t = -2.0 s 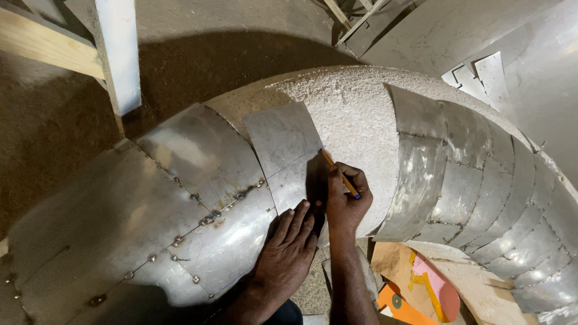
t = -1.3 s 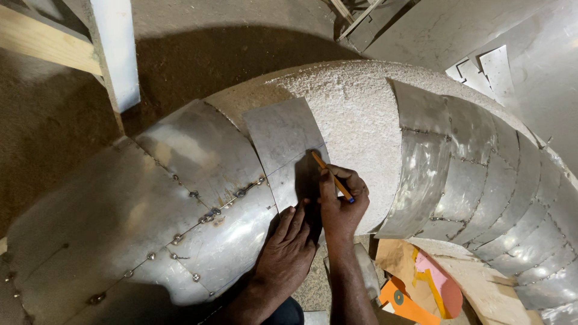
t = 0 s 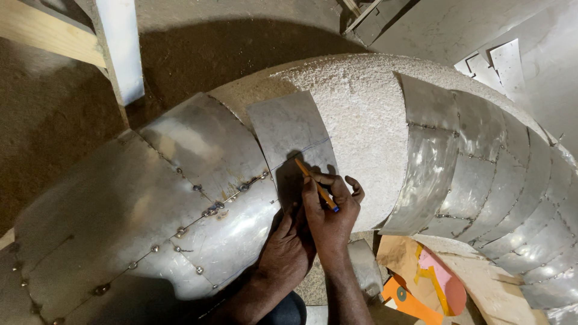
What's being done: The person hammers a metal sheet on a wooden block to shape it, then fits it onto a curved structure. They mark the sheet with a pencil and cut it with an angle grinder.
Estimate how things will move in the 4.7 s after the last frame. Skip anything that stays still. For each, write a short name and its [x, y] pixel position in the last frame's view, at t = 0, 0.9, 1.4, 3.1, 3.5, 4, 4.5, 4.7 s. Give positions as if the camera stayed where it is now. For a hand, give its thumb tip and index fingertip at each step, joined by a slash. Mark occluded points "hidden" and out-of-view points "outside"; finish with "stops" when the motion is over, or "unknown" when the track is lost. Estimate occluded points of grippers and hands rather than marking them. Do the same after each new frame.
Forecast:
curved metal sheet with blue marked line: [296, 155] [296, 155] [296, 165] [303, 180] [299, 184] [295, 180] [294, 179] [290, 174]
orange pen with blue end: [316, 185] [298, 195] [358, 224] hidden outside outside [271, 312] [286, 309]
left hand: [318, 249]/[323, 223] [310, 240]/[313, 216] [314, 237]/[315, 205] [289, 233]/[314, 191] [288, 230]/[310, 190] [284, 227]/[306, 190] [281, 178]/[283, 129] [272, 159]/[265, 101]
right hand: [306, 185]/[309, 182] [289, 194]/[294, 194] [358, 219]/[352, 209] outside outside outside [288, 322]/[288, 310] [294, 307]/[294, 297]

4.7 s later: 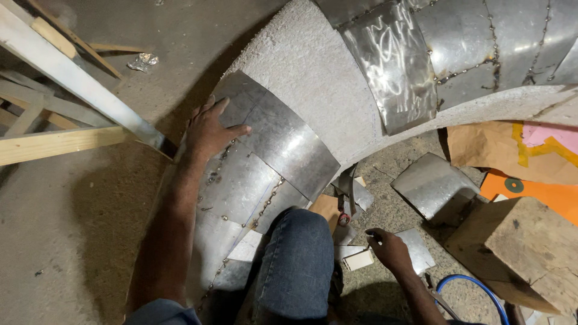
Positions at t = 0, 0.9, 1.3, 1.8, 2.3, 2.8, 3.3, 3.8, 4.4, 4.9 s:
curved metal sheet with blue marked line: [275, 134] [273, 136] [275, 134] [332, 61] [400, 148] [401, 157] [467, 219] [476, 267] [502, 241] [519, 256]
orange pen with blue end: [368, 245] [328, 196] [330, 191] [379, 190] [424, 278] [398, 260] [375, 244] stops
left hand: [249, 131]/[224, 98] [237, 123]/[207, 99] [236, 121]/[207, 96] [305, 117]/[279, 71] [372, 163]/[364, 181] [373, 175]/[361, 196] [426, 220]/[411, 220] [466, 259]/[445, 246] [500, 241]/[493, 217] [539, 238]/[515, 229]
right hand: [367, 238]/[366, 231] [310, 198]/[329, 186] [310, 195]/[328, 185] [358, 192]/[380, 176] [418, 267]/[416, 254] [381, 227]/[396, 223] outside outside outside outside

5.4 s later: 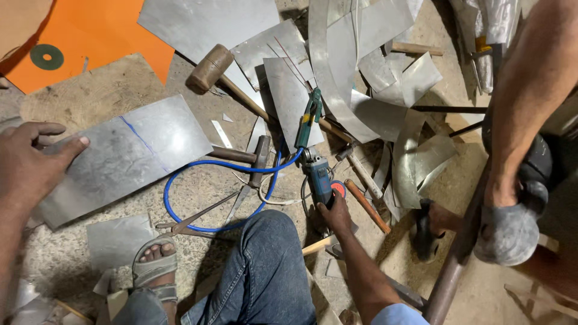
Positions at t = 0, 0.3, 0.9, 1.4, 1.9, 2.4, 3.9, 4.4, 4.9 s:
curved metal sheet with blue marked line: [122, 158] [120, 159] [104, 141] [104, 141] [104, 141] [104, 141] [127, 158] [136, 169] [134, 166]
blue angle grinder: [319, 183] [318, 183] [384, 231] [461, 258] [408, 254] [402, 245] [265, 186] [256, 198] [253, 204]
left hand: [91, 134]/[56, 123] [78, 145]/[32, 122] [186, 254]/[181, 217] [374, 313]/[350, 247] [364, 304]/[347, 270] [360, 301]/[346, 254] [105, 128]/[96, 133] [119, 137]/[111, 144] [111, 134]/[104, 144]
right hand: [316, 202]/[334, 185] [312, 203]/[323, 193] [360, 256]/[354, 233] [475, 252]/[396, 216] [434, 226]/[387, 210] [433, 219]/[379, 208] [259, 189]/[271, 164] [252, 200]/[268, 180] [249, 204]/[265, 185]

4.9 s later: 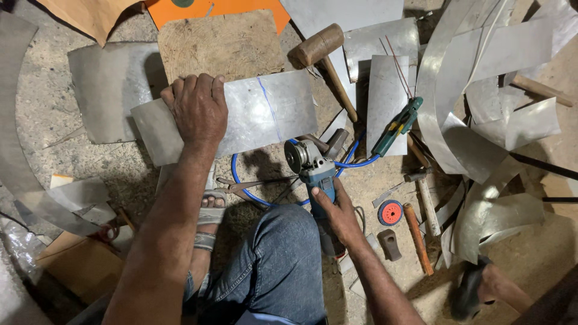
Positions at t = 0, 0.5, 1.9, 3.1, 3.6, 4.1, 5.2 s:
blue angle grinder: [322, 191] [323, 186] [323, 180] [321, 170] [321, 168] [319, 161] [320, 153]
right hand: [316, 190]/[332, 177] [318, 184]/[334, 173] [314, 182]/[328, 165] [312, 171]/[321, 158] [310, 170]/[324, 155] [310, 164]/[327, 149] [309, 155]/[331, 137]

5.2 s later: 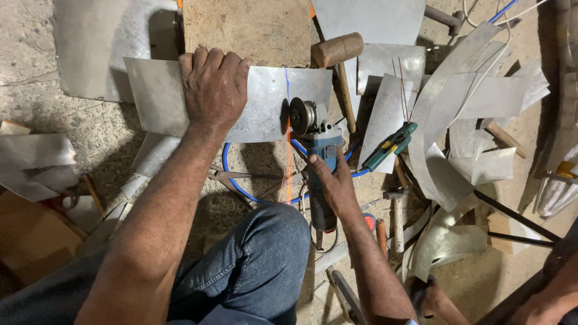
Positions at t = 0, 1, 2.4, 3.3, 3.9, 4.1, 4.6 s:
blue angle grinder: [322, 158] [322, 152] [321, 141] [324, 131] [325, 126] [326, 122] [326, 118]
right hand: [313, 159]/[333, 145] [314, 152]/[335, 139] [315, 142]/[326, 131] [317, 133]/[330, 122] [318, 126]/[330, 115] [318, 123]/[331, 113] [321, 119]/[336, 109]

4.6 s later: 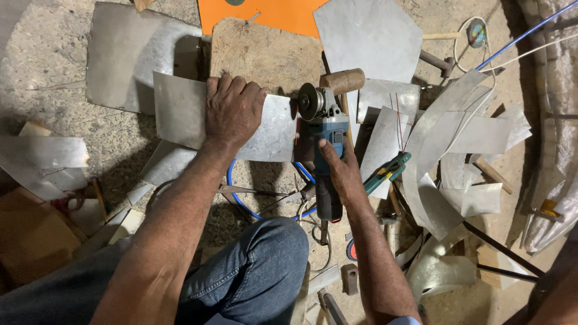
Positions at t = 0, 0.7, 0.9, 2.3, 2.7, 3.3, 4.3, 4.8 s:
curved metal sheet with blue marked line: [247, 123] [247, 123] [246, 122] [244, 121] [246, 120] [234, 136] stops
blue angle grinder: [329, 144] [325, 165] [324, 171] [317, 206] [317, 213] [328, 200] [316, 192] [316, 186]
left hand: [271, 87]/[258, 87] [270, 86]/[256, 89] [270, 84]/[255, 88] [267, 85]/[254, 89] [266, 85]/[254, 88] [227, 96]/[199, 77] [215, 85]/[215, 79] [215, 85]/[215, 80]
right hand: [324, 145]/[338, 136] [320, 165]/[335, 155] [318, 170]/[334, 161] [311, 202]/[319, 191] [311, 210]/[319, 199] [323, 196]/[336, 183] [305, 190]/[326, 176] [304, 187]/[326, 170]

